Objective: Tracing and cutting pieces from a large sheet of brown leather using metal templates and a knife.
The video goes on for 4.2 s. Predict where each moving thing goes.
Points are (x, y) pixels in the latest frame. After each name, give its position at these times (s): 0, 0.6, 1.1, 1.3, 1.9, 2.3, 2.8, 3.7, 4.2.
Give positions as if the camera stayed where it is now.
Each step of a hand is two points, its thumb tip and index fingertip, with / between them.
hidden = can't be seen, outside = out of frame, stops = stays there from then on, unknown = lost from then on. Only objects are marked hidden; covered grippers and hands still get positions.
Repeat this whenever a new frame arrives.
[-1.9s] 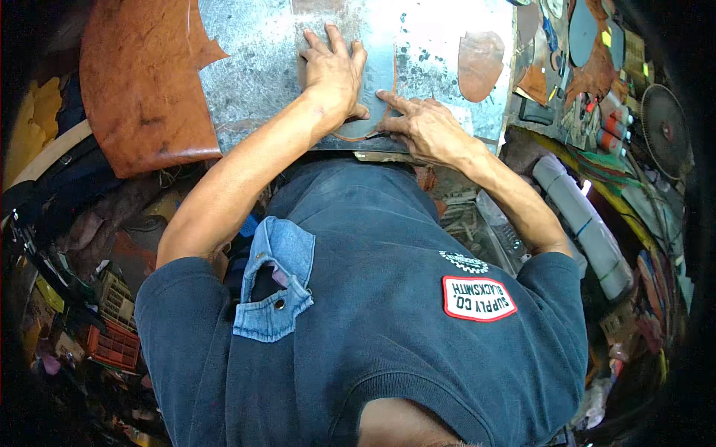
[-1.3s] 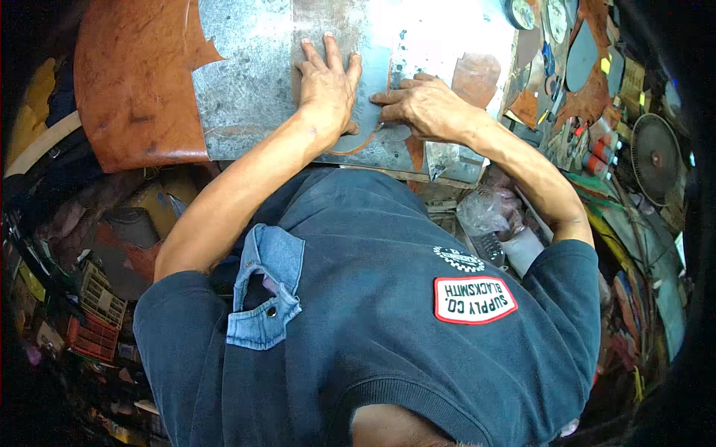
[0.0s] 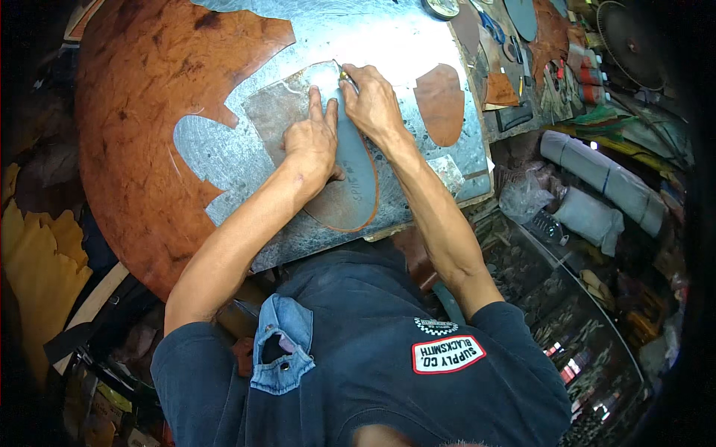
hooked cutting knife: (348, 78) (345, 81) (349, 78) (347, 78) (348, 80) (351, 80) (350, 87) (378, 208) (371, 235)
left hand: (337, 180)/(329, 99) (339, 179)/(331, 99) (335, 153)/(336, 86) (334, 148)/(332, 78) (334, 150)/(331, 78) (336, 151)/(331, 76) (333, 150)/(329, 77) (330, 142)/(327, 69) (334, 139)/(329, 66)
right hand: (346, 82)/(349, 67) (345, 84)/(348, 68) (347, 80)/(350, 67) (348, 81)/(349, 66) (347, 84)/(351, 69) (352, 83)/(353, 71) (350, 91)/(352, 77) (378, 214)/(382, 199) (369, 238)/(375, 226)

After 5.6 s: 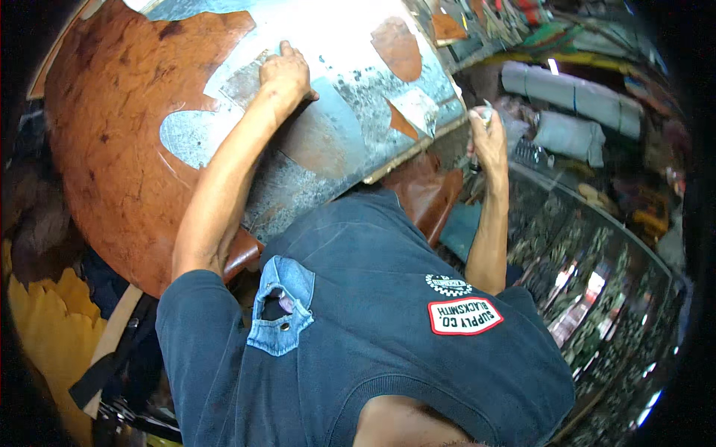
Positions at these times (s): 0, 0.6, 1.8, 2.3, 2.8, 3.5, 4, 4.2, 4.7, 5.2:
hooked cutting knife: (484, 117) (282, 38) (311, 35) (327, 26) (379, 151) (422, 186) (419, 204) (412, 204) (407, 207) (449, 187)
rounded metal template marked SP115: (304, 114) (304, 114) (304, 114) (304, 114) (304, 114) (341, 142) (332, 160) (322, 159) (324, 170) (359, 156)
rounded cut leather piece: hidden hidden hidden hidden hidden hidden (363, 134) (344, 125) (331, 133) (366, 115)
left hand: (314, 97)/(291, 55) (301, 97)/(287, 62) (300, 104)/(291, 58) (305, 101)/(292, 59) (310, 176)/(294, 144) (348, 66)/(349, 57) (329, 90)/(330, 87) (305, 72)/(305, 70) (311, 101)/(300, 107) (234, 75)/(246, 79)
right hand: (470, 119)/(475, 115) (291, 36)/(280, 33) (316, 34)/(308, 31) (332, 32)/(326, 27) (361, 157)/(370, 137) (405, 185)/(406, 180) (406, 204)/(407, 190) (401, 206)/(405, 196) (396, 211)/(398, 199) (438, 185)/(440, 173)

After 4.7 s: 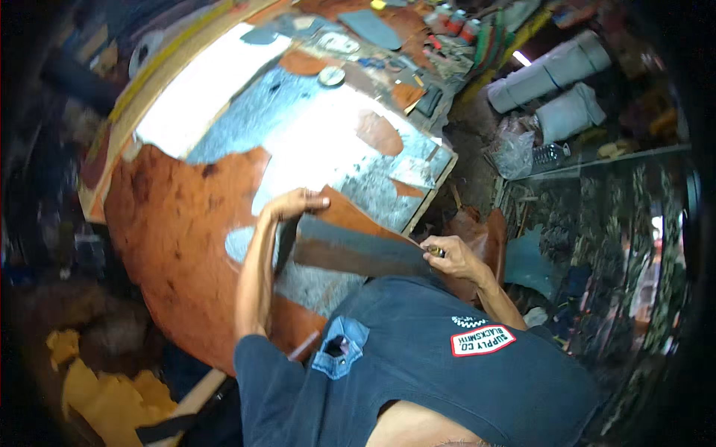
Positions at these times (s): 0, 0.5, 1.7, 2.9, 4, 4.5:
hooked cutting knife: (435, 250) (456, 216) (274, 113) (386, 152) (398, 150) (326, 96)
rounded metal template marked SP115: (358, 248) (375, 225) (234, 71) stops
large brown leather sheet: (185, 235) (185, 235) (185, 235) (265, 234) (261, 207) (231, 170)
rounded cut leather piece: (352, 218) (370, 191) hidden hidden hidden (263, 77)
left hand: (328, 200)/(324, 207) (264, 198)/(275, 198) (350, 382)/(356, 377) (314, 402)/(321, 405) (347, 225)/(334, 212) (349, 220)/(331, 205)
right hand: (427, 257)/(425, 248) (447, 220)/(444, 209) (261, 116)/(267, 118) (378, 163)/(385, 162) (383, 156)/(385, 157) (311, 95)/(312, 99)

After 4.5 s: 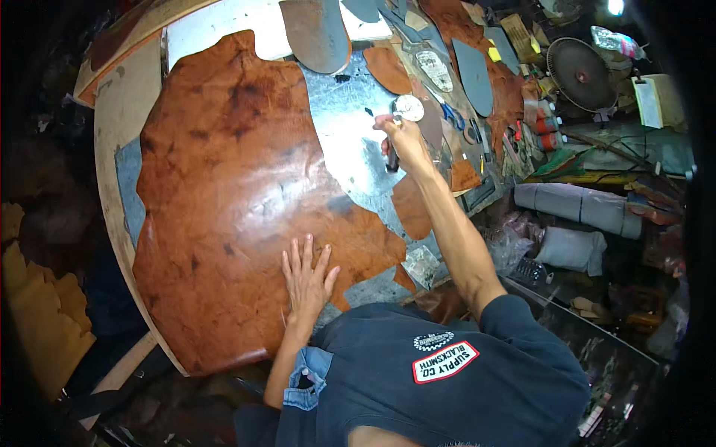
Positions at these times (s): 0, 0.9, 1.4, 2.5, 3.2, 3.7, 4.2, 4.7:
hooked cutting knife: (395, 134) (345, 100) (341, 313) (308, 337) (332, 293) (334, 272) (345, 271) (368, 313)
rounded metal template marked SP115: (317, 31) (304, 41) (198, 302) (215, 309) (255, 258) (270, 236) (274, 234) (289, 319)
left hand: (336, 269)/(328, 246) (317, 259)/(303, 237) (193, 332)/(136, 359) (196, 320)/(184, 303) (225, 270)/(214, 255) (240, 243)/(226, 233) (261, 288)/(248, 267) (249, 308)/(245, 301)
right hand: (381, 122)/(379, 126) (328, 85)/(333, 84) (316, 325)/(311, 315) (294, 341)/(282, 320) (321, 292)/(315, 274) (327, 273)/(324, 254) (331, 277)/(328, 264) (340, 307)/(337, 282)

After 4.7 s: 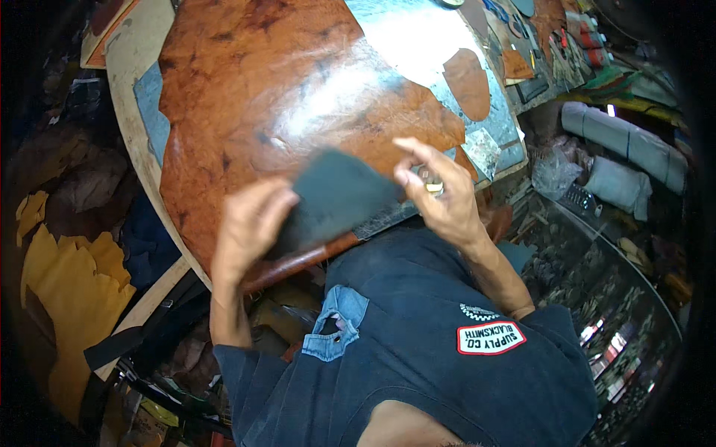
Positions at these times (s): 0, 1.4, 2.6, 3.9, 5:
hooked cutting knife: (431, 186) hidden (313, 222) (461, 240) (429, 226)
rounded metal template marked SP115: (333, 199) (313, 103) (269, 183) (451, 174) (411, 158)
large brown leather sheet: (280, 106) (280, 106) (280, 106) (280, 106) (239, 98)
left hand: (284, 193)/(279, 187) (276, 96)/(268, 97) (249, 179)/(218, 154) (347, 177)/(323, 152) (190, 89)/(182, 100)
right hand: (396, 179)/(391, 147) (348, 188)/(371, 143) (289, 223)/(294, 213) (460, 226)/(464, 215) (433, 212)/(436, 203)

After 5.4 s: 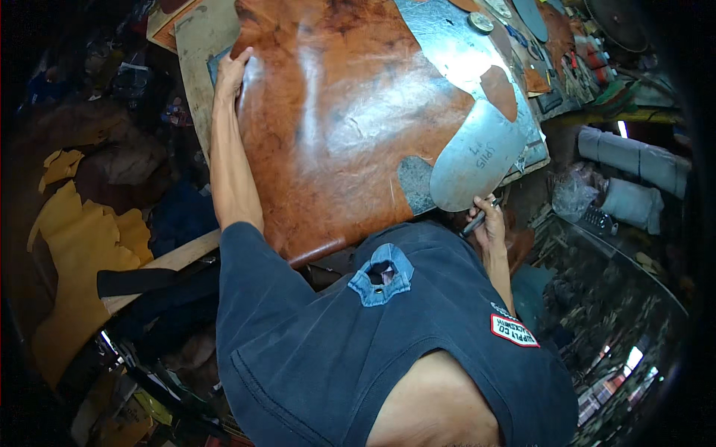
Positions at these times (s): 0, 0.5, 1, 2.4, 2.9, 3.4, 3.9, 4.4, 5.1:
hooked cutting knife: (479, 217) (481, 231) (465, 220) outside outside outside outside (525, 48) (453, 148)
rounded metal template marked SP115: (475, 156) (487, 161) (447, 151) outside outside outside outside outside (395, 101)
large brown leather sheet: (341, 112) (250, 56) (273, 109) (266, 101) (263, 98) (260, 87) (270, 57) (279, 68) (314, 160)
right hand: (477, 199)/(483, 198) (483, 212)/(484, 205) (458, 204)/(458, 195) outside outside outside outside (526, 22)/(533, 25) (436, 128)/(435, 124)

